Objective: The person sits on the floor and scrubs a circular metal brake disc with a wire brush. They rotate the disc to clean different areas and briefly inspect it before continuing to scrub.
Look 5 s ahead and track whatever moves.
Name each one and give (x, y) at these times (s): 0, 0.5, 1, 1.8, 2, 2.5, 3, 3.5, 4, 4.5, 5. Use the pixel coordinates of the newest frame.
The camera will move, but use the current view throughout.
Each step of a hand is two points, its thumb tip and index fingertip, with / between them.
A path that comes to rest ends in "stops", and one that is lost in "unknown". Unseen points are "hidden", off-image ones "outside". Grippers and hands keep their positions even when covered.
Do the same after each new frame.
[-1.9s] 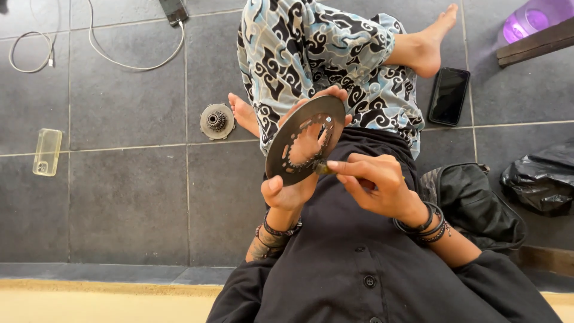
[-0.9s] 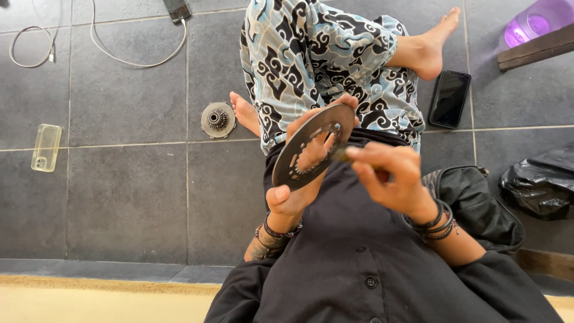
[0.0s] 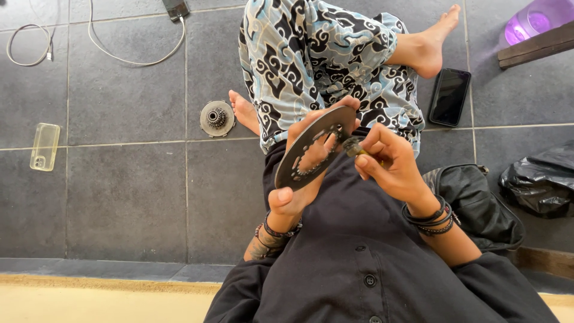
circular metal brake disc: (316, 148) (318, 149) (318, 151) (328, 157) (332, 154) (335, 155) (344, 155) (347, 145) stops
yellow-handled wire brush: (359, 151) (353, 153) (351, 149) (362, 143) (365, 141) (368, 137) (382, 130) (354, 154) (362, 135) (345, 163) (361, 135)
left hand: (287, 201)/(321, 108) (320, 162)/(329, 96) (300, 199)/(326, 112) (308, 221)/(343, 123) (310, 213)/(345, 121) (315, 214)/(346, 120) (327, 210)/(359, 125) (311, 175)/(359, 105) (321, 172)/(357, 104) (319, 166)/(360, 106) (315, 164)/(356, 105)
right hand: (358, 155)/(361, 153) (353, 155)/(358, 165) (354, 154)/(356, 162) (368, 147)/(364, 153) (370, 146)/(366, 153) (373, 142)/(367, 149) (385, 134)/(382, 142) (358, 156)/(363, 162) (366, 139)/(368, 149) (350, 165)/(357, 170) (363, 139)/(367, 148)

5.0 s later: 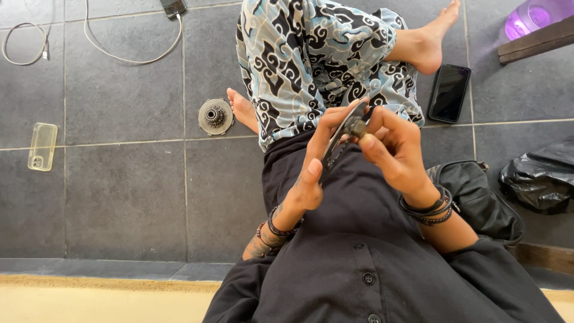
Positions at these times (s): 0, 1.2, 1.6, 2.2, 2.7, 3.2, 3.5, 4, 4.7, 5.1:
circular metal brake disc: (343, 142) (339, 143) (344, 140) (346, 139) (345, 135) (343, 138) (334, 135) (320, 128) (322, 122) (314, 124)
yellow-handled wire brush: (360, 132) (356, 139) (364, 133) (364, 132) (361, 136) (359, 151) (352, 163) (414, 123) (339, 159) (330, 161)
left hand: (313, 162)/(355, 101) (309, 169)/(354, 106) (319, 169)/(362, 105) (323, 166)/(362, 105) (316, 167)/(358, 103) (315, 151)/(357, 95) (302, 145)/(349, 95) (283, 128)/(320, 93) (299, 131)/(326, 87) (291, 137)/(313, 78)
right hand: (362, 136)/(366, 145) (360, 142)/(362, 153) (368, 139)/(367, 149) (368, 139)/(366, 148) (364, 141)/(364, 149) (364, 144)/(352, 154) (357, 159)/(349, 175) (433, 113)/(401, 132) (337, 158)/(343, 169) (329, 159)/(339, 171)

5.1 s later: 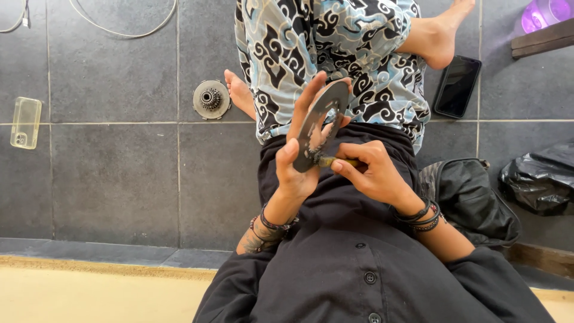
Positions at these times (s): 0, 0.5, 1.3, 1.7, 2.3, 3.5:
circular metal brake disc: (321, 127) (316, 130) (335, 134) (337, 128) (336, 129) (337, 135)
left hand: (296, 141)/(322, 73) (287, 156)/(326, 80) (317, 169)/(341, 86) (321, 161)/(344, 83) (322, 150)/(344, 77) (311, 136)/(358, 86)

